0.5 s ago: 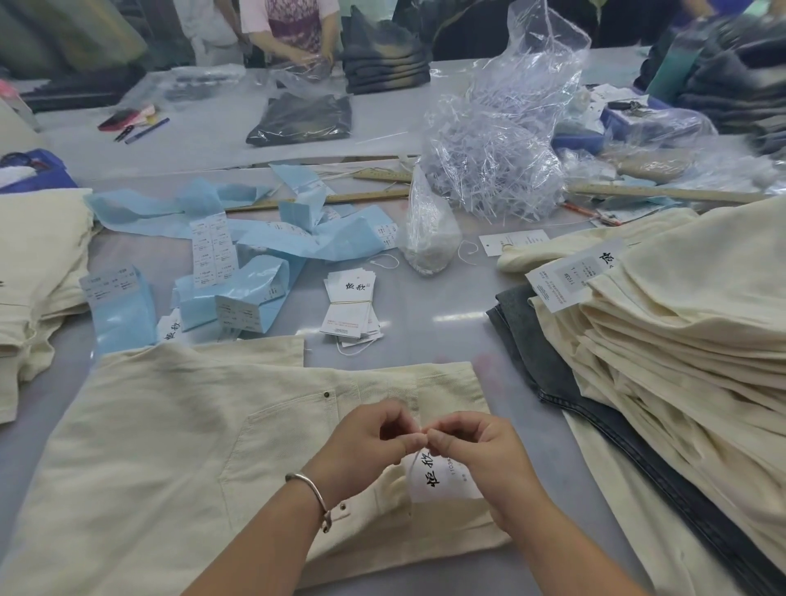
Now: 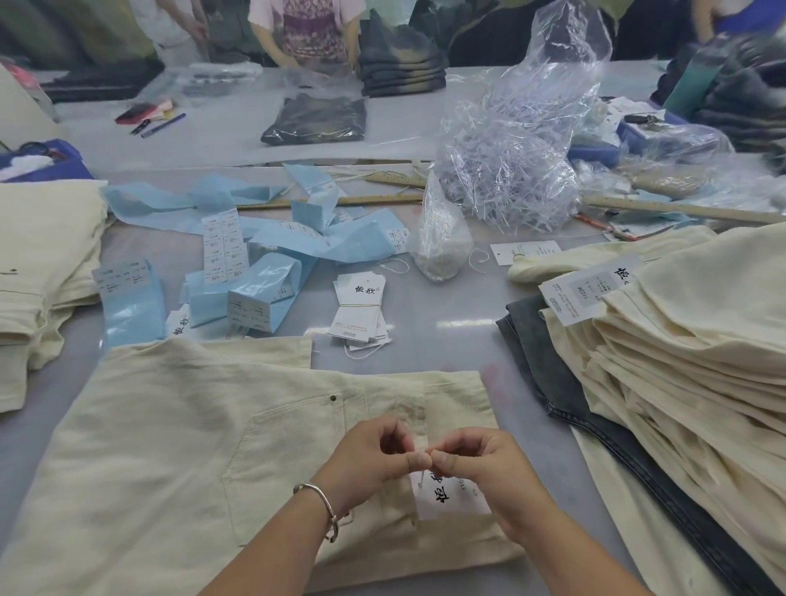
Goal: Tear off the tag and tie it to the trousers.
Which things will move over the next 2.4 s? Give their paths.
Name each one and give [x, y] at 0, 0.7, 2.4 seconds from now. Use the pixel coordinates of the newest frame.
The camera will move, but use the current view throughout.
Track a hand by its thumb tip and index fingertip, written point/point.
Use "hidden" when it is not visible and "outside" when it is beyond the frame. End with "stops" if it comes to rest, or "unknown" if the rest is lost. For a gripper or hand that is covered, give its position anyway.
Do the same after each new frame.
folded cream trousers: [252, 479] [216, 480] outside
white paper hang tag: [448, 494] [428, 488] outside
left hand: [432, 463]/[411, 455] [112, 484]/[106, 461] [764, 200]/[724, 196]
right hand: [427, 463]/[428, 460] [346, 440]/[373, 378] outside

